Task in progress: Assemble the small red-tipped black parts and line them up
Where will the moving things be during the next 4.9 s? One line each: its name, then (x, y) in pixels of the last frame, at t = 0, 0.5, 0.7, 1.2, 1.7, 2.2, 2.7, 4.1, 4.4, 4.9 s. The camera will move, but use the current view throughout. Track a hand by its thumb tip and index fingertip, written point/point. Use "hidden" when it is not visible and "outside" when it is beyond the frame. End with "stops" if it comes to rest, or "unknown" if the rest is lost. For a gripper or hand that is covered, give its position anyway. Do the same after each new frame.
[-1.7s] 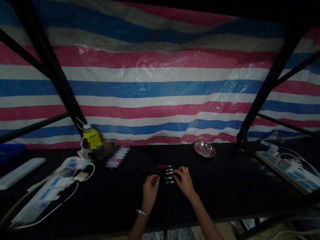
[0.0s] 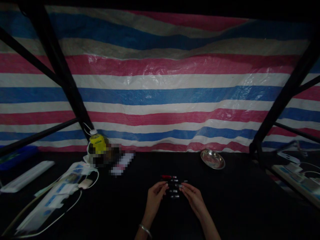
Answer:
black pen with silver tip: (174, 185) (169, 180) (168, 181) (167, 182) (167, 182) (167, 183) stops
black pen cap: (181, 186) (185, 185) (189, 183) (191, 181) (190, 180) (191, 181) (192, 180) (195, 181) (194, 182) hidden
left hand: (168, 185)/(167, 183) (163, 180)/(162, 179) (162, 181)/(162, 180) (162, 183)/(162, 181) (162, 183)/(162, 181) (162, 183)/(161, 180) (162, 184)/(162, 181) (162, 185)/(164, 182) stops
right hand: (184, 187)/(183, 184) (188, 184)/(187, 182) (192, 182)/(191, 179) (191, 180)/(190, 178) (190, 181)/(190, 178) (191, 180)/(190, 178) (193, 180)/(191, 178) (198, 184)/(196, 179) (198, 186)/(196, 180) (188, 183)/(186, 178)

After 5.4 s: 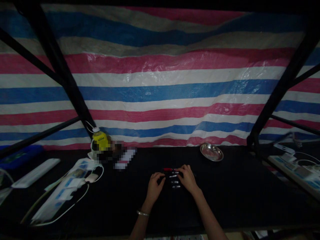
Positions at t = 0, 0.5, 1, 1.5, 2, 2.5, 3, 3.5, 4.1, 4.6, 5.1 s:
black pen with silver tip: (173, 173) (174, 165) (181, 169) (171, 169) (173, 175) (168, 173) stops
black pen cap: hidden hidden hidden (176, 173) (179, 178) (195, 173) (196, 174) (198, 174) (196, 174) stops
left hand: (164, 178)/(166, 176) (164, 176)/(165, 175) (163, 173)/(163, 173) (169, 169)/(168, 167) (172, 176)/(171, 173) (163, 175)/(164, 173) (163, 175)/(166, 172) (164, 175)/(166, 172) (161, 174)/(166, 171) stops
right hand: (179, 174)/(175, 172) (180, 169)/(179, 169) (182, 170)/(181, 169) (177, 174)/(175, 176) (181, 177)/(179, 178) (198, 175)/(196, 170) (199, 176)/(195, 171) (202, 178)/(198, 170) (200, 177)/(196, 171) (198, 176)/(196, 171) (197, 175)/(195, 171)

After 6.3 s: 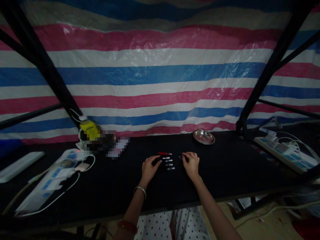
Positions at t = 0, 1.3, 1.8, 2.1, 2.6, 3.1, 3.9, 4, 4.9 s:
red pen: (165, 154) (175, 140) (166, 146) (166, 146) (164, 149) (164, 152) stops
red pen cap: hidden hidden hidden hidden (179, 148) (185, 153) (173, 156) (173, 156) (177, 157)
left hand: (160, 161)/(160, 156) (156, 142)/(156, 142) (164, 148)/(163, 140) (164, 145)/(164, 144) (160, 145)/(160, 145) (160, 151)/(160, 151) stops
right hand: (184, 156)/(182, 153) (177, 144)/(175, 144) (172, 149)/(170, 149) (172, 150)/(170, 149) (180, 147)/(178, 145) (186, 152)/(183, 151) (177, 158)/(171, 155) (175, 158)/(171, 155) (176, 156)/(175, 155)

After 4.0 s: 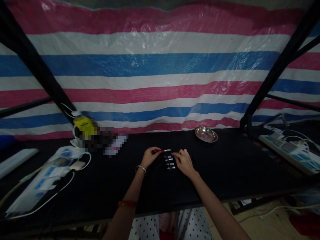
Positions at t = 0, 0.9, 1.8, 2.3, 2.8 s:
red pen cap: (174, 155) (178, 155) (183, 153) (186, 152) (188, 161)
right hand: (176, 156)/(171, 154) (177, 154)/(175, 153) (183, 154)/(182, 153) (185, 152)/(185, 150) (108, 216)/(102, 212)

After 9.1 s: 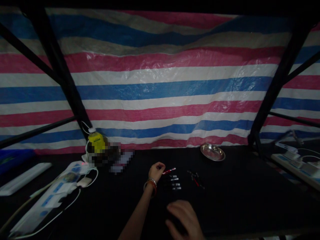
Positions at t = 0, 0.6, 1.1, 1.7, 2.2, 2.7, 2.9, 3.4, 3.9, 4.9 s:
left hand: (164, 167)/(165, 167) (163, 164)/(163, 165) (169, 173)/(171, 172) (196, 171)/(198, 173) (188, 163)/(192, 161) (136, 158)/(136, 158) (135, 159)/(136, 159) (174, 178)/(172, 176) (180, 189)/(179, 188) (179, 193)/(177, 188)
right hand: (175, 211)/(171, 199) (193, 180)/(193, 177) (192, 177)/(191, 178) (214, 172)/(213, 167) (212, 172)/(211, 169) (210, 173)/(209, 169) (210, 172)/(210, 170) (186, 179)/(186, 176) (185, 183)/(185, 179) (189, 186)/(189, 183)

